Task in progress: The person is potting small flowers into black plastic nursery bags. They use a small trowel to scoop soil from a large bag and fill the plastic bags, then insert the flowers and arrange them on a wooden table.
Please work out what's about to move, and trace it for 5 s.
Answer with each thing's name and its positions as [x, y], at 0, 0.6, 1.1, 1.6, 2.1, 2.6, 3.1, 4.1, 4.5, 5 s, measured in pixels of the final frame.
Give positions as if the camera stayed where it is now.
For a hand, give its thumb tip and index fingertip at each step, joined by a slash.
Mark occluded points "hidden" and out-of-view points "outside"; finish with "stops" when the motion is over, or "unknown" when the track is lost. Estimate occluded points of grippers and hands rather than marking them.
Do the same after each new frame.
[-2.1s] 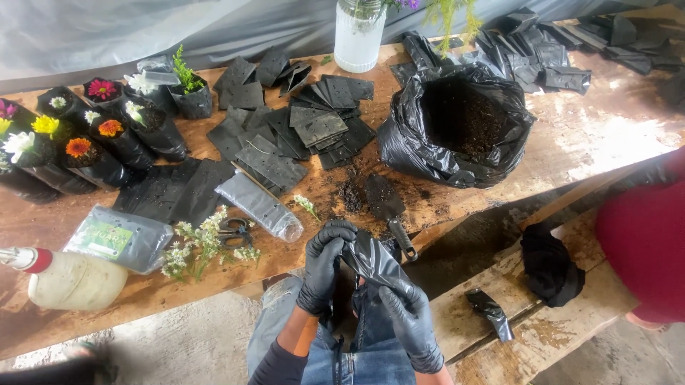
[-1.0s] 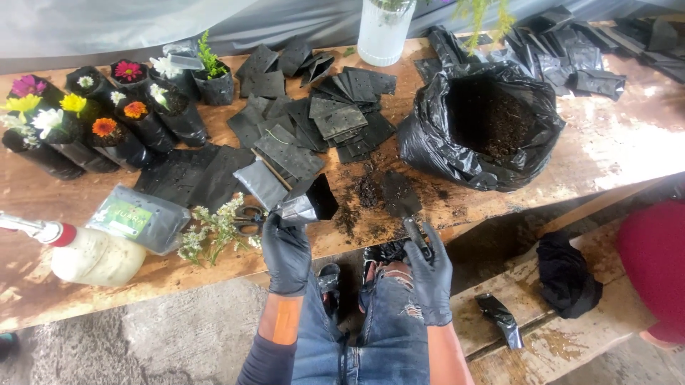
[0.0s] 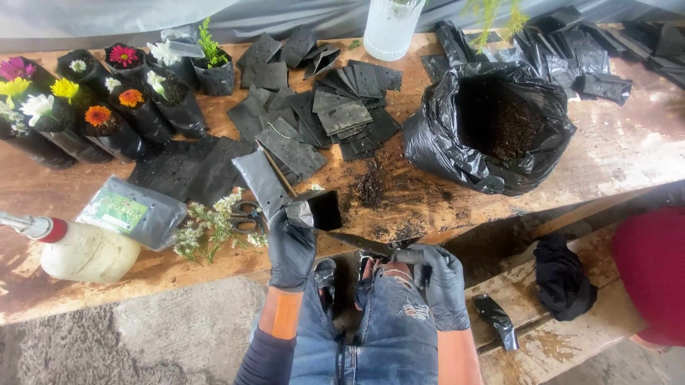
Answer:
small black plastic nursery bag: [316, 211] [315, 212] [315, 215] [322, 210] [316, 202] [319, 191] [368, 189] [372, 184] [380, 190] [385, 191]
small dark garden trowel: [383, 249] [407, 228] [381, 221] [438, 235] [528, 192] [531, 137] [530, 127] [476, 155] [469, 149] [465, 149]
left hand: [287, 207]/[287, 206] [288, 207]/[296, 204] [287, 206]/[295, 205] [288, 209]/[290, 203] [292, 213]/[291, 212] [300, 211]/[312, 209] [345, 205]/[353, 204] [343, 203]/[352, 201] [350, 203]/[359, 202] [364, 206]/[370, 206]
right hand: [424, 245]/[409, 248] [441, 236]/[434, 242] [412, 228]/[404, 230] [433, 263]/[446, 249] [525, 218]/[533, 213] [542, 126]/[531, 136] [534, 118]/[540, 124] [508, 137]/[501, 140] [484, 123]/[481, 133] [475, 132]/[476, 141]

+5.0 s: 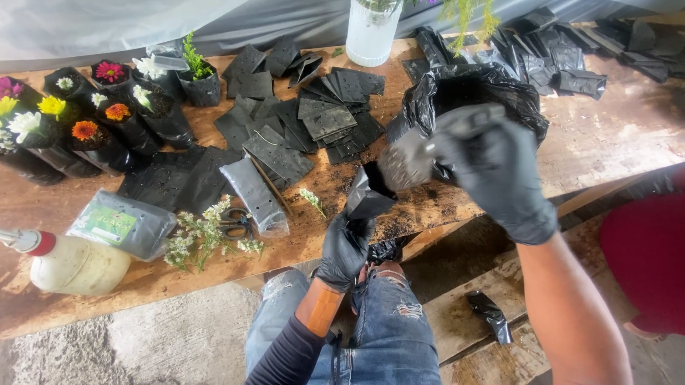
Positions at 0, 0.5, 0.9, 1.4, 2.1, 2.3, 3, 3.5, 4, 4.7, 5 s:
small black plastic nursery bag: [368, 192] [356, 189] [355, 192] [355, 188] [356, 188] [356, 188] [364, 193] [356, 181] [352, 183] [344, 186] [348, 192]
small dark garden trowel: [431, 147] [509, 128] [496, 129] [516, 130] [447, 154] [444, 154] [440, 136] [490, 126] [509, 133] [491, 143] [451, 159]
left hand: [348, 208]/[355, 208] [328, 206]/[339, 203] [326, 207]/[337, 204] [329, 207]/[339, 203] [328, 204]/[337, 203] [326, 202]/[334, 202] [338, 209]/[348, 208] [335, 204]/[343, 202] [335, 205]/[342, 204] [333, 211]/[337, 201] [332, 210]/[328, 198]
right hand: [441, 130]/[443, 139] [508, 122]/[514, 113] [510, 116]/[509, 123] [544, 123]/[545, 129] [474, 133]/[473, 136] [465, 133]/[469, 138] [450, 113]/[459, 122] [498, 117]/[503, 121] [535, 122]/[540, 128] [526, 131]/[523, 130] [483, 141]/[481, 140]

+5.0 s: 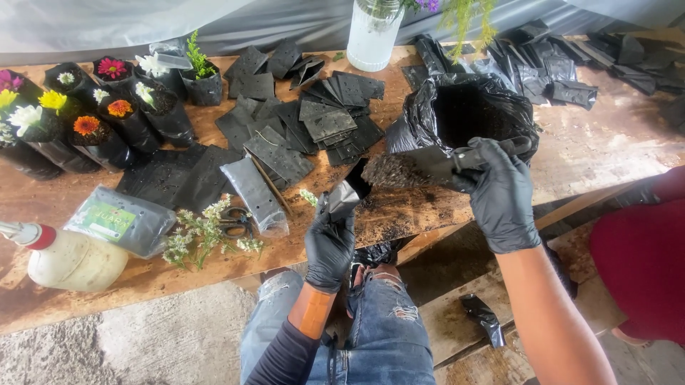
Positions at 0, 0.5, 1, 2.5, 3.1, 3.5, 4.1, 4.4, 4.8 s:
small black plastic nursery bag: [347, 192] [357, 198] [363, 190] [358, 208] [359, 207] [361, 203] [364, 200] stops
small dark garden trowel: [449, 161] [436, 161] [391, 146] [398, 170] [402, 171] [398, 173] [397, 176] [514, 120] [478, 120]
left hand: [331, 210]/[327, 198] [335, 218]/[329, 200] [346, 217]/[353, 199] [372, 180]/[360, 183] [383, 181]/[357, 172] [363, 182]/[360, 179] [360, 189]/[361, 183] [362, 188]/[365, 182] [357, 182]/[361, 180]
right hand: [480, 145]/[478, 144] [447, 135]/[450, 141] [387, 123]/[392, 130] [389, 158]/[391, 156] [392, 159]/[398, 157] [391, 159]/[397, 157] [396, 163]/[404, 171] [520, 112]/[523, 112] [486, 114]/[490, 112]

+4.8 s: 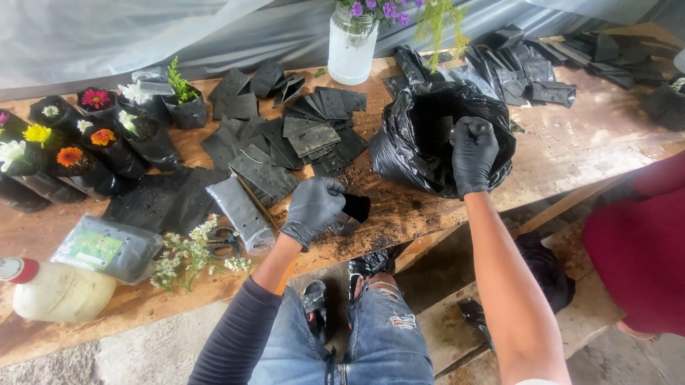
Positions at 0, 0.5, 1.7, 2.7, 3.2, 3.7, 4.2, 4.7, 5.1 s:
small dark garden trowel: [455, 128] [487, 135] [411, 184] [466, 142] [493, 143] [420, 185] [381, 178] [468, 141] [461, 167]
left hand: [342, 197]/[345, 194] [339, 193]/[341, 191] [357, 192]/[359, 195] [333, 188]/[334, 184] [335, 187]/[336, 186] [343, 189]/[345, 190] [349, 192]/[352, 194] [335, 189]/[338, 187] [331, 189]/[332, 186]
right hand: [462, 122]/[465, 121] [510, 129]/[516, 136] [423, 163]/[429, 173] [482, 130]/[487, 134] [520, 134]/[526, 141] [440, 164]/[444, 175] [368, 162]/[376, 164] [477, 131]/[483, 133] [473, 169]/[496, 163]

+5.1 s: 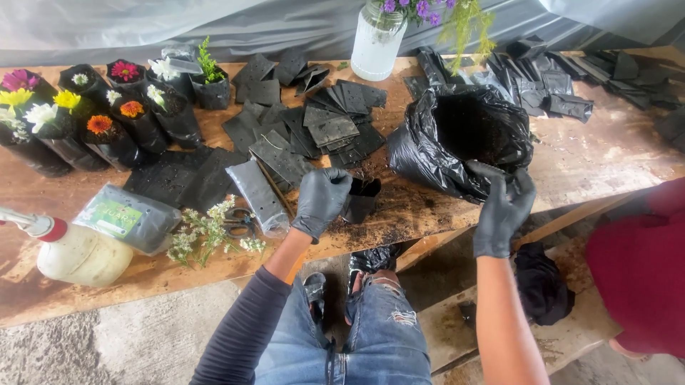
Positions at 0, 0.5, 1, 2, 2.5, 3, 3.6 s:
small black plastic nursery bag: [362, 200] [357, 203] [361, 200] [360, 200] [350, 202] [358, 203] [349, 217]
left hand: [350, 181]/[351, 178] [350, 181]/[351, 178] [352, 182]/[354, 179] [352, 183]/[353, 181] [341, 187]/[338, 182] [348, 185]/[348, 188] [349, 181]/[335, 184]
right hand: [494, 172]/[518, 167] [372, 185]/[370, 177] [390, 174]/[392, 174] [415, 212]/[406, 186] [363, 210]/[363, 208] [366, 209]/[367, 209] [365, 210]/[358, 220]

